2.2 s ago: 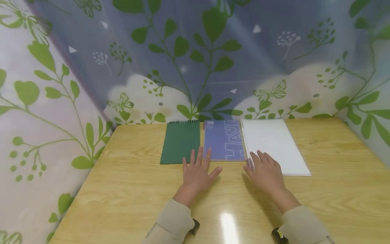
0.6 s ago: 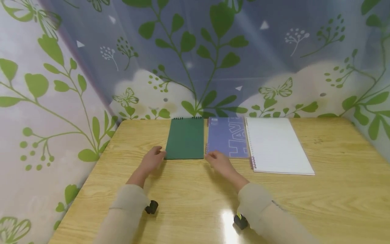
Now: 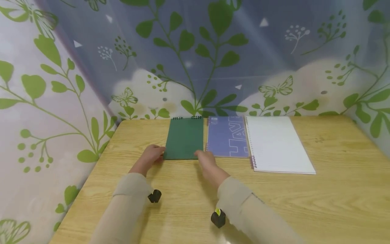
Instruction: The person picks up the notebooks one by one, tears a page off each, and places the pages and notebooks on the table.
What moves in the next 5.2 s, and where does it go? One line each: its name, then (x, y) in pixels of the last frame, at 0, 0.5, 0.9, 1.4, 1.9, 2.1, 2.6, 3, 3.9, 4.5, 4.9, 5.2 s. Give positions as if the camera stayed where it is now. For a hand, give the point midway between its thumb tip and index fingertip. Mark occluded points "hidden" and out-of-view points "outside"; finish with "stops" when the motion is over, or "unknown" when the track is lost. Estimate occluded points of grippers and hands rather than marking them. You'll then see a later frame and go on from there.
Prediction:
green spiral notebook: (185, 138) (184, 138) (182, 143) (178, 163) (180, 170) (180, 171) (179, 175) (178, 172) (179, 167) (182, 168) stops
left hand: (166, 147) (171, 149) (166, 156) (161, 177) (160, 182) (160, 184) (159, 186) (155, 161) (165, 132) (171, 135) stops
right hand: (201, 151) (200, 151) (197, 151) (197, 164) (196, 170) (197, 172) (195, 179) (189, 175) (187, 199) (192, 196) (194, 193) (194, 192)

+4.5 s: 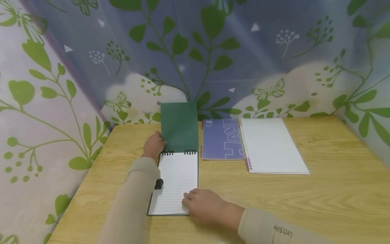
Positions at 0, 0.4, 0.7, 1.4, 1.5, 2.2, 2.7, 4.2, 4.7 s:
lined page with top perforations: (176, 182) (178, 186) (177, 186) (173, 185) (173, 184) (176, 178) (171, 162) (160, 161) (159, 161)
left hand: (166, 139) (166, 141) (166, 140) (182, 165) (183, 183) (172, 176) (163, 150) (146, 151) (146, 152)
right hand: (189, 201) (191, 198) (190, 196) (188, 184) (187, 183) (199, 169) (194, 154) stops

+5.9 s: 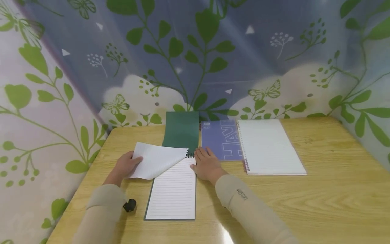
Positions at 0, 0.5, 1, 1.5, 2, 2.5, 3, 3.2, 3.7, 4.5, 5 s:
lined page with top perforations: (155, 160) (151, 158) (146, 155) (142, 156) (138, 155) (133, 154) (124, 152) (123, 150) (132, 140) (136, 159) (137, 159)
left hand: (143, 154) (137, 153) (131, 151) (126, 153) (123, 153) (117, 153) (105, 153) (105, 147) (115, 139) (134, 175) (142, 151)

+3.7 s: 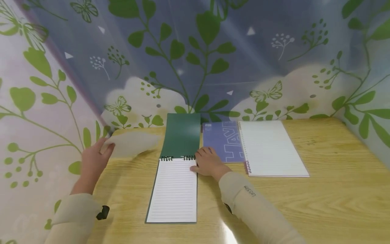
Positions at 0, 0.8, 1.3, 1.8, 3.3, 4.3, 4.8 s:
lined page with top perforations: (131, 144) (136, 162) (137, 162) (133, 163) stops
left hand: (117, 141) (136, 177) (144, 153) (159, 137) (159, 155) (163, 168) (170, 171)
right hand: (193, 158) (194, 155) (192, 167) (194, 193) (194, 189) (195, 184) (196, 181)

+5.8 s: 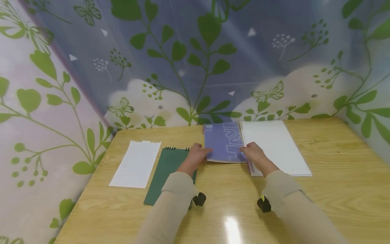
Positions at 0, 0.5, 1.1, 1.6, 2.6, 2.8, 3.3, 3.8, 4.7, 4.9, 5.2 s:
purple spiral notebook: (224, 142) (223, 139) (224, 165) (227, 176) (222, 179) (219, 180) (212, 176) (204, 176) stops
lined page with side perforations: hidden hidden hidden hidden (227, 181) (227, 181) (227, 181) (227, 181) (227, 181) (227, 175) (228, 172)
left hand: (208, 146) (212, 145) (207, 173) (208, 180) (210, 149) (208, 149) (192, 153) (166, 169) (166, 179) (165, 178) (169, 171)
right hand: (241, 146) (241, 145) (239, 156) (241, 165) (216, 151) (208, 155) (218, 152) (233, 153) (233, 154) (232, 155) (232, 149)

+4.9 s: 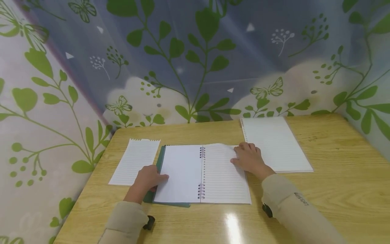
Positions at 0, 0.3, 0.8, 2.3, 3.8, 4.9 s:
lined page with side perforations: (225, 173) (226, 171) (225, 172) (217, 174) (218, 174) (221, 178)
left hand: (165, 176) (168, 169) (200, 159) unknown
right hand: (231, 152) (231, 146) (237, 148) (235, 158) (236, 174) (241, 183)

